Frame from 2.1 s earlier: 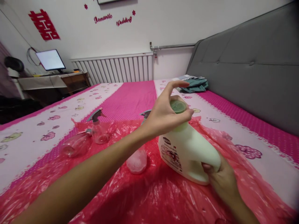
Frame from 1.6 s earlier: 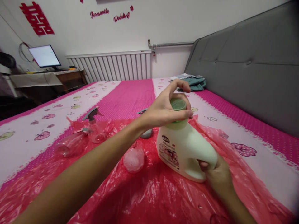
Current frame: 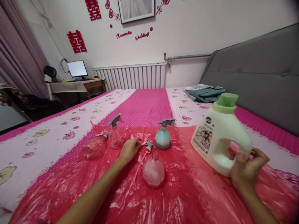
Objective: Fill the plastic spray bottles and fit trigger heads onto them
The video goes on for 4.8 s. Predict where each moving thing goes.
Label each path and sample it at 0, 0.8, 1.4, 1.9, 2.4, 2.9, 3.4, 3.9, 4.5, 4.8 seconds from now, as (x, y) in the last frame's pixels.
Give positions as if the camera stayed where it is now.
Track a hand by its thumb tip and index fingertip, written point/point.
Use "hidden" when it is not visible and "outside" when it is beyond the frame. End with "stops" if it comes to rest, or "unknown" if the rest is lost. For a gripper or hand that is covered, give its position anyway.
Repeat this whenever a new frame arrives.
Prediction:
grey and pink trigger head: (149, 145) (136, 102) (155, 109) (158, 143) (156, 147) (156, 147) (160, 148) (160, 149) (164, 147) (168, 153)
left hand: (141, 145)/(142, 142) (123, 116)/(118, 120) (138, 122)/(136, 131) (143, 148)/(140, 156) (140, 154)/(140, 158) (140, 157)/(144, 157) (146, 174)/(155, 160) (152, 168)/(156, 158) (159, 173)/(158, 157) (159, 173)/(158, 158)

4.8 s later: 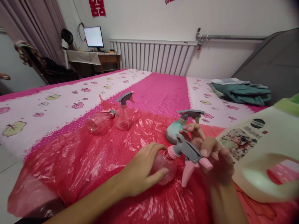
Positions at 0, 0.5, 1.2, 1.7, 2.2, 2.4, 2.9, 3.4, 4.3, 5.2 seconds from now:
grey and pink trigger head: (187, 151) (177, 145) (176, 141) (174, 139) (177, 138) (180, 138) (177, 138) (179, 145) (175, 136) (187, 144)
left hand: (166, 169)/(168, 152) (167, 169)/(170, 150) (170, 174)/(168, 148) stops
right hand: (223, 146)/(204, 156) (181, 142)/(189, 120) (203, 142)/(185, 149) (191, 127)/(173, 118) (205, 127)/(187, 130) (199, 130)/(191, 137) (207, 132)/(181, 127) (221, 138)/(184, 138) (177, 136)/(177, 119) (211, 129)/(186, 125)

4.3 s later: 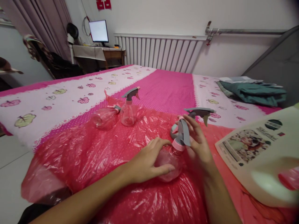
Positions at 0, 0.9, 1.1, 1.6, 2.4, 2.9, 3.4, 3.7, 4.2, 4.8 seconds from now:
grey and pink trigger head: (182, 133) (195, 142) (200, 150) (197, 149) (189, 146) (191, 140) (195, 148) (197, 147) (194, 144) (195, 141)
right hand: (184, 133)/(185, 117) (222, 127)/(194, 122) (201, 133)/(189, 125) (207, 155)/(185, 135) (178, 149)/(176, 127) (180, 141)/(181, 125) (174, 155)/(173, 128) (178, 156)/(178, 126) (180, 154)/(176, 132) (177, 151)/(180, 131)

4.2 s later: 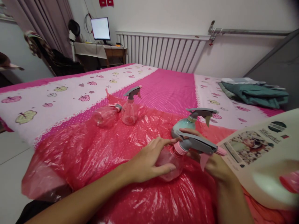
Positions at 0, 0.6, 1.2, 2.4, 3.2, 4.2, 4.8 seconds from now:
grey and pink trigger head: (196, 144) (197, 141) (192, 143) (187, 147) (186, 142) (191, 149) (191, 150)
left hand: (177, 169)/(176, 142) (177, 168)/(174, 147) (170, 155)/(167, 132) (164, 165)/(177, 158) (164, 163)/(178, 155) (167, 162)/(180, 141) (167, 163)/(178, 146)
right hand: (181, 154)/(178, 132) (178, 151)/(182, 131) (174, 155)/(169, 139) (175, 162)/(173, 146) (201, 142)/(201, 147) (211, 167)/(197, 146) (200, 156)/(197, 146)

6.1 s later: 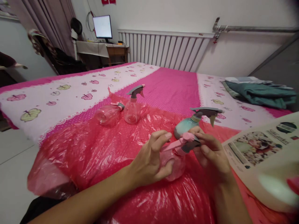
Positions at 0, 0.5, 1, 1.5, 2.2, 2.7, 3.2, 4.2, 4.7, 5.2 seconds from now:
left hand: (172, 160)/(173, 135) (174, 162)/(178, 134) (172, 161)/(177, 129) (173, 161)/(182, 143) (174, 161)/(182, 139) (173, 160)/(178, 143) (170, 158)/(185, 152) (177, 165)/(182, 149) (178, 164)/(181, 147) (179, 165)/(180, 146)
right hand: (200, 146)/(197, 136) (202, 143)/(198, 135) (195, 146)/(194, 135) (190, 146)/(192, 132) (186, 149)/(186, 122) (183, 147)/(183, 135) (183, 146)/(181, 142) (204, 152)/(187, 149) (195, 141)/(186, 145) (189, 144)/(180, 144)

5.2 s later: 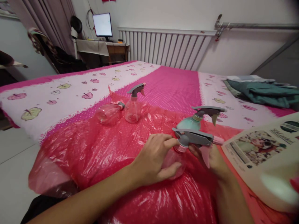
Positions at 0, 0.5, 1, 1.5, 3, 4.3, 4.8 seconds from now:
grey and pink trigger head: (193, 138) (194, 139) (194, 140) (194, 140) (195, 143) (190, 143) (185, 143)
left hand: (180, 164)/(182, 145) (178, 159)/(182, 145) (177, 160)/(180, 146) (177, 160)/(180, 145) (179, 161)/(183, 145) (176, 158)/(182, 143) (172, 156)/(182, 142)
right hand: (190, 143)/(182, 143) (181, 147)/(184, 146) (181, 145)/(180, 141) (180, 145)/(178, 139) (177, 149)/(176, 140) (181, 150)/(181, 140) (177, 150)/(178, 141)

